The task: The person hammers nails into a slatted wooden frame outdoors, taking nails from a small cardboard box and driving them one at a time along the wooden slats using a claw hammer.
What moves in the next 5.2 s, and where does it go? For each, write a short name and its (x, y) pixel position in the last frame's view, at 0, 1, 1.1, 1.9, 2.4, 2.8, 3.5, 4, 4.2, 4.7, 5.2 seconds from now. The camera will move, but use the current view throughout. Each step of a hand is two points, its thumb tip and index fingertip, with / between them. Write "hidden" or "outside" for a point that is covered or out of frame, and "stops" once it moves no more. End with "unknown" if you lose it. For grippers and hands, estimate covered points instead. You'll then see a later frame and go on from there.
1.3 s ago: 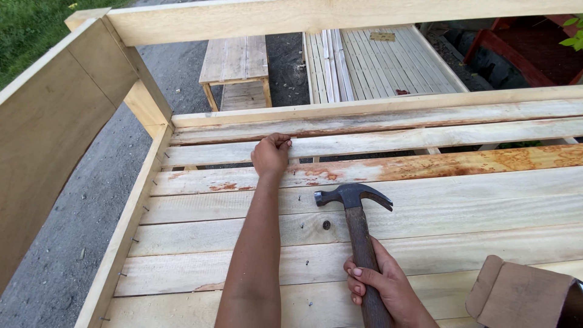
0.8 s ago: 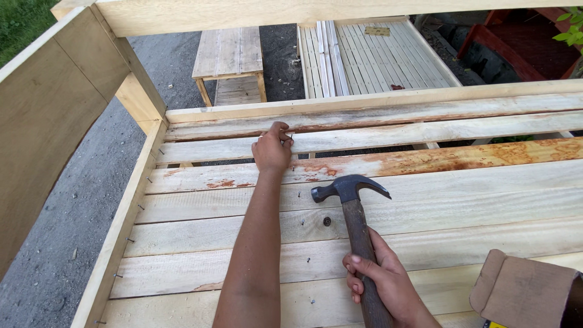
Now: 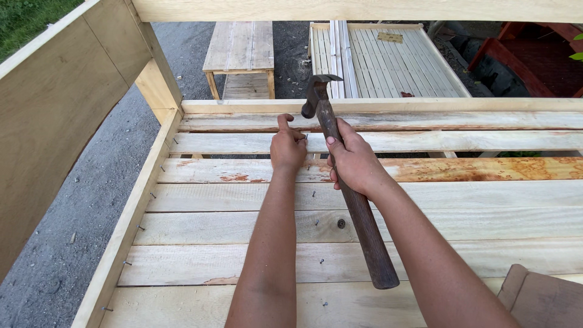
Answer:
claw hammer with wooden handle: (346, 169) (376, 232) (380, 243) (354, 236) (352, 232) (350, 264) (358, 263) (370, 267) (374, 267) (374, 249) (375, 266)
small dark nail: hidden hidden hidden hidden hidden hidden (254, 232) (264, 234) (269, 241) (276, 207) (284, 154)
left hand: (300, 140)/(288, 121) (285, 157)/(296, 143) (300, 169)/(312, 165) (488, 304)/(490, 288) (513, 320)/(516, 315) (418, 276)/(436, 262) (255, 231)/(255, 224) (269, 234)/(263, 228) (275, 240)/(270, 235) (279, 208)/(275, 205) (287, 144)/(283, 141)
right hand: (329, 142)/(326, 126) (368, 241)/(367, 219) (368, 260)/(374, 226) (343, 247)/(345, 214) (341, 242)/(342, 212) (340, 235)/(337, 218) (347, 242)/(346, 222) (359, 250)/(357, 222) (362, 254)/(364, 221) (364, 264)/(371, 227) (359, 263)/(369, 239)

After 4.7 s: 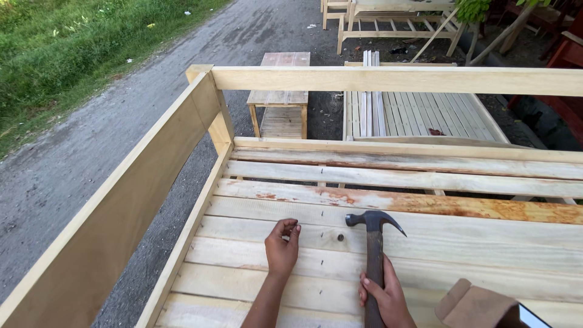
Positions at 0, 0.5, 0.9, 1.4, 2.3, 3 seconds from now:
claw hammer with wooden handle: (374, 271) (380, 290) (380, 292) (385, 300) (352, 189) (351, 171)
small dark nail: (295, 226) (306, 184) (313, 157) (319, 157) (324, 159) hidden
left hand: (298, 227)/(295, 224) (309, 175)/(307, 173) (316, 157)/(313, 156) (320, 157)/(319, 158) (325, 160)/(323, 159) (311, 168)/(315, 159)
right hand: (365, 282)/(375, 252) (365, 285)/(377, 266) (369, 290)/(382, 272) (375, 295)/(388, 279) (340, 165)/(341, 151) (345, 152)/(350, 133)

